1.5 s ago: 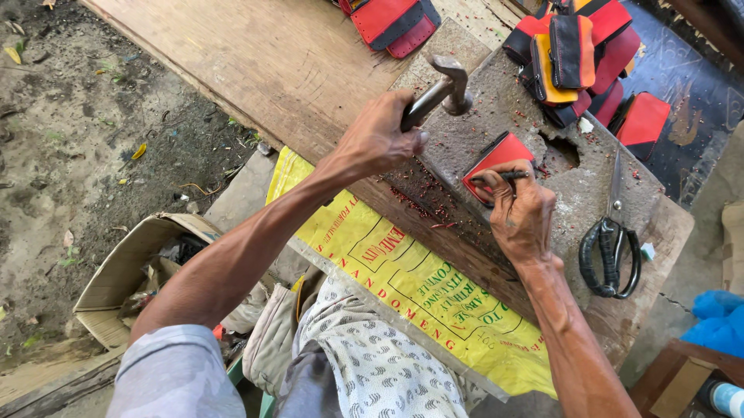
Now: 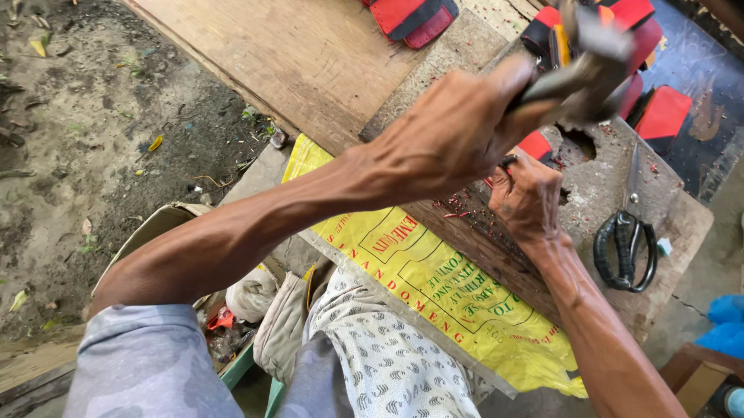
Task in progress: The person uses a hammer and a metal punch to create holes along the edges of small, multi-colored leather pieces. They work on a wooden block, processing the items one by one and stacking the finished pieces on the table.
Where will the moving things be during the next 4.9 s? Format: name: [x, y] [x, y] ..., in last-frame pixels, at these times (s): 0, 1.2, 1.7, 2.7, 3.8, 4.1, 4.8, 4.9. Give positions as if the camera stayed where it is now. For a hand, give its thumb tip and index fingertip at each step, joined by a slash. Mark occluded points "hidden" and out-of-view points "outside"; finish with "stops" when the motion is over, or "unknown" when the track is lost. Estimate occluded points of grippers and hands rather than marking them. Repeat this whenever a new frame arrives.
claw hammer: [558, 84] [480, 102] [479, 101] [468, 88] [511, 108] [500, 105] [546, 89] [552, 90]
metal hole punch: [507, 163] [516, 147] [504, 155] [497, 155] [498, 149] [505, 150] [511, 148] hidden
red and black leather piece: [523, 152] [497, 151] [495, 147] [494, 155] stops
left hand: [551, 111]/[524, 98] [466, 146]/[459, 118] [465, 138]/[460, 112] [477, 120]/[449, 105] [487, 131]/[470, 117] [494, 134]/[468, 123] [535, 119]/[504, 103] [542, 121]/[507, 104]
right hand: [493, 165]/[501, 168] [522, 141]/[509, 145] [489, 153]/[490, 155] [481, 150]/[485, 155] [485, 149]/[492, 155] [490, 147]/[493, 147] [491, 147]/[494, 157] [491, 149]/[495, 156]

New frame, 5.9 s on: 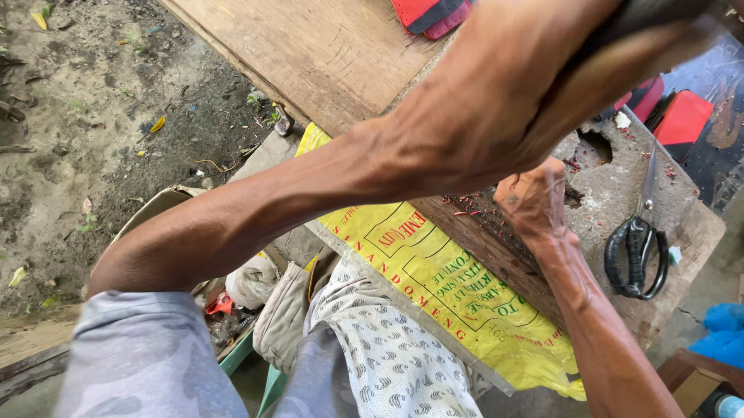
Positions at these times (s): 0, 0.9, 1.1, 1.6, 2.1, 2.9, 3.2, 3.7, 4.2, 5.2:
claw hammer: [651, 16] [530, 102] [527, 101] [531, 102] [569, 101] [551, 114] [619, 8] [468, 112] [485, 110] [527, 69]
metal hole punch: hidden [520, 157] [520, 155] [519, 153] hidden hidden hidden [535, 158] [527, 157] [517, 156]
left hand: [538, 135]/[528, 113] [517, 134]/[491, 117] [522, 129]/[489, 117] [526, 139]/[493, 116] [557, 132]/[524, 115] [550, 135]/[512, 123] [602, 61]/[623, 28] [473, 151]/[451, 128] [478, 152]/[471, 121] [540, 106]/[496, 91]
right hand: [514, 160]/[513, 172] [507, 152]/[507, 157] [508, 151]/[508, 157] [506, 150]/[508, 154] [509, 153]/[508, 157] [502, 158]/[506, 162] [513, 159]/[511, 164] [540, 146]/[530, 153] [520, 151]/[517, 158] [502, 149]/[502, 158]

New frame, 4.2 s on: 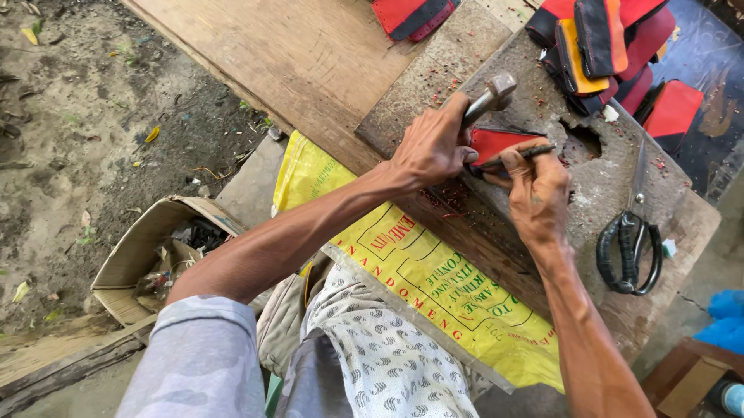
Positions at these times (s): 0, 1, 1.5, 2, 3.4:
claw hammer: [474, 110] [508, 70] [550, 40] [520, 109] [467, 109]
metal hole punch: [517, 157] [507, 156] [507, 152] [506, 152] [547, 147]
left hand: [470, 153]/[461, 122] [522, 106]/[479, 92] [550, 106]/[551, 71] [511, 135]/[489, 132] [467, 138]/[453, 138]
right hand: [509, 151]/[507, 157] [492, 150]/[492, 159] [495, 147]/[498, 157] [496, 152]/[500, 166] [542, 136]/[538, 147]

